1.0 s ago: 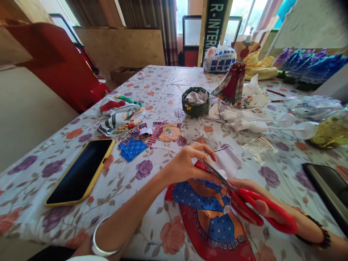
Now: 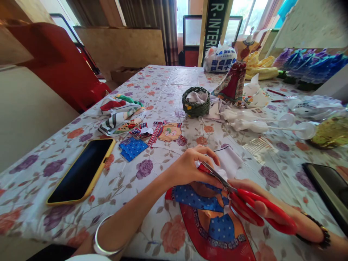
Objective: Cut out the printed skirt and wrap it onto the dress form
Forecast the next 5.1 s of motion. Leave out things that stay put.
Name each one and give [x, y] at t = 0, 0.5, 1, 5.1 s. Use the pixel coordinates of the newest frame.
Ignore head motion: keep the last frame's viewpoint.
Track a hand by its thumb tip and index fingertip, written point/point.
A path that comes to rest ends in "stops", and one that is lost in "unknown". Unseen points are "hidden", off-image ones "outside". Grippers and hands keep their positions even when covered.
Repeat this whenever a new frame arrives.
left hand: [222, 187]/[215, 180] [221, 188]/[221, 175] [215, 177]/[214, 170] [217, 180]/[213, 172]

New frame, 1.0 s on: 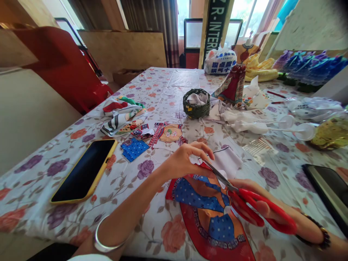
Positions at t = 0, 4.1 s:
red-handled scissors: [245, 196] [238, 194]
right hand: [254, 204]/[225, 186] [241, 198]/[221, 192]

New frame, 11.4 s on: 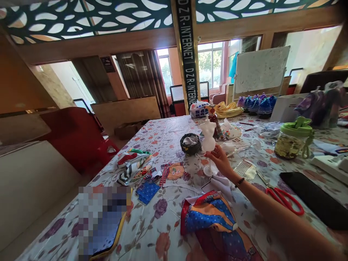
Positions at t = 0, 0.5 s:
right hand: [207, 154]/[209, 147] [206, 144]/[206, 140]

